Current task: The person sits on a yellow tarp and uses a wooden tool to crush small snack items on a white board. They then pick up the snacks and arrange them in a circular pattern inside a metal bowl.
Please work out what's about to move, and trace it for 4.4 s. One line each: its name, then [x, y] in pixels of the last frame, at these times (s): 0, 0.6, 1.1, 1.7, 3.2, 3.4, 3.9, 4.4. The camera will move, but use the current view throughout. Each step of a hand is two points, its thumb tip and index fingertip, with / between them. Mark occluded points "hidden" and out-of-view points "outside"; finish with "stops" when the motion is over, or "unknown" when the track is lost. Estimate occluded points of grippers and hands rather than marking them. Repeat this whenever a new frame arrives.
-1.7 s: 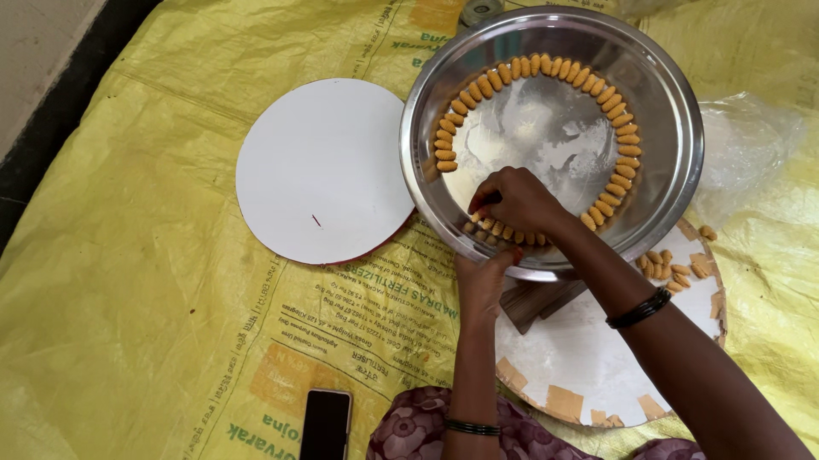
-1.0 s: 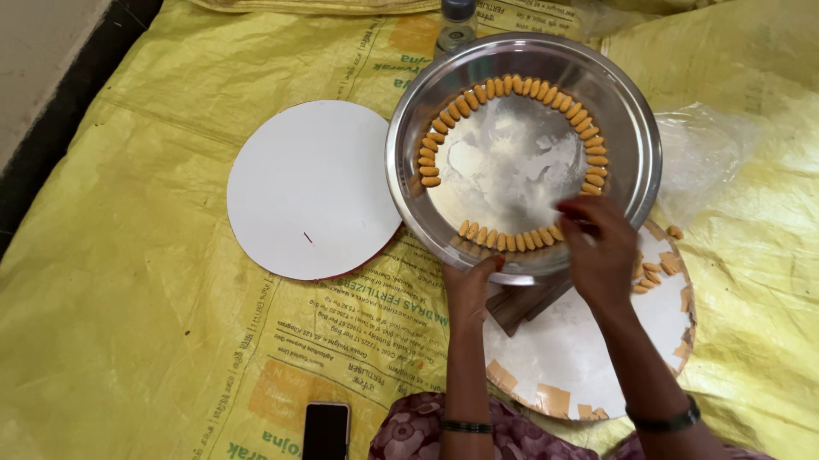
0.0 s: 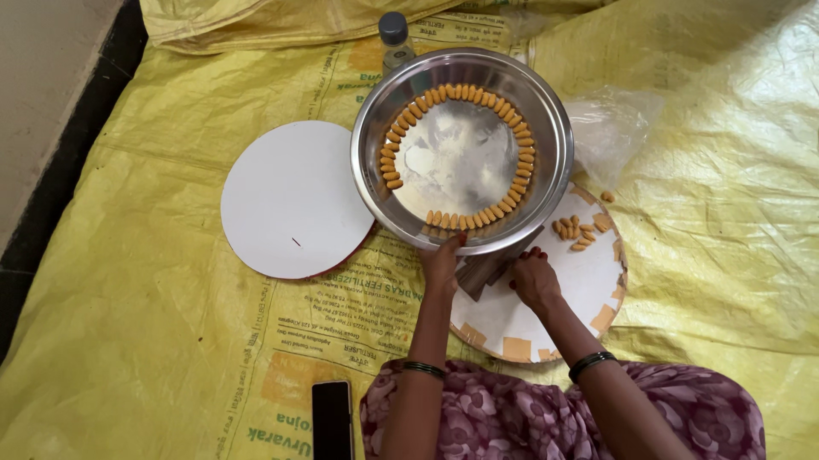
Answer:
small orange oblong snack piece: hidden hidden [584, 225] [568, 197] [426, 215] stops
right hand: [518, 285]/[522, 268] [513, 279]/[521, 263] [601, 230]/[592, 223] [579, 202]/[574, 187] [430, 212]/[424, 207] [435, 193]/[428, 186] [599, 184]/[595, 171] [555, 220]/[562, 220]

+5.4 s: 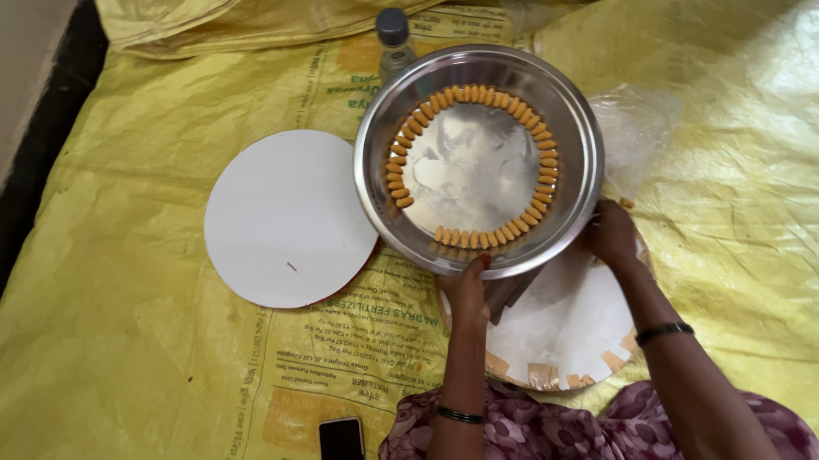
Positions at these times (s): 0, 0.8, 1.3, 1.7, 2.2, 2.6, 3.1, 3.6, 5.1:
left hand: [489, 260]/[444, 251] [482, 255]/[459, 237] [483, 256]/[462, 240] [482, 258]/[462, 241] [483, 259]/[462, 242] [484, 258]/[461, 241] [484, 259]/[464, 241] [485, 259]/[451, 247] [483, 260]/[446, 246]
right hand: [585, 222]/[588, 210] [432, 222]/[426, 212] [437, 223]/[424, 220] [435, 223]/[426, 221] [433, 228]/[426, 224] [437, 228]/[428, 219] [436, 227]/[429, 225] [534, 177]/[534, 159] [472, 209]/[470, 197]

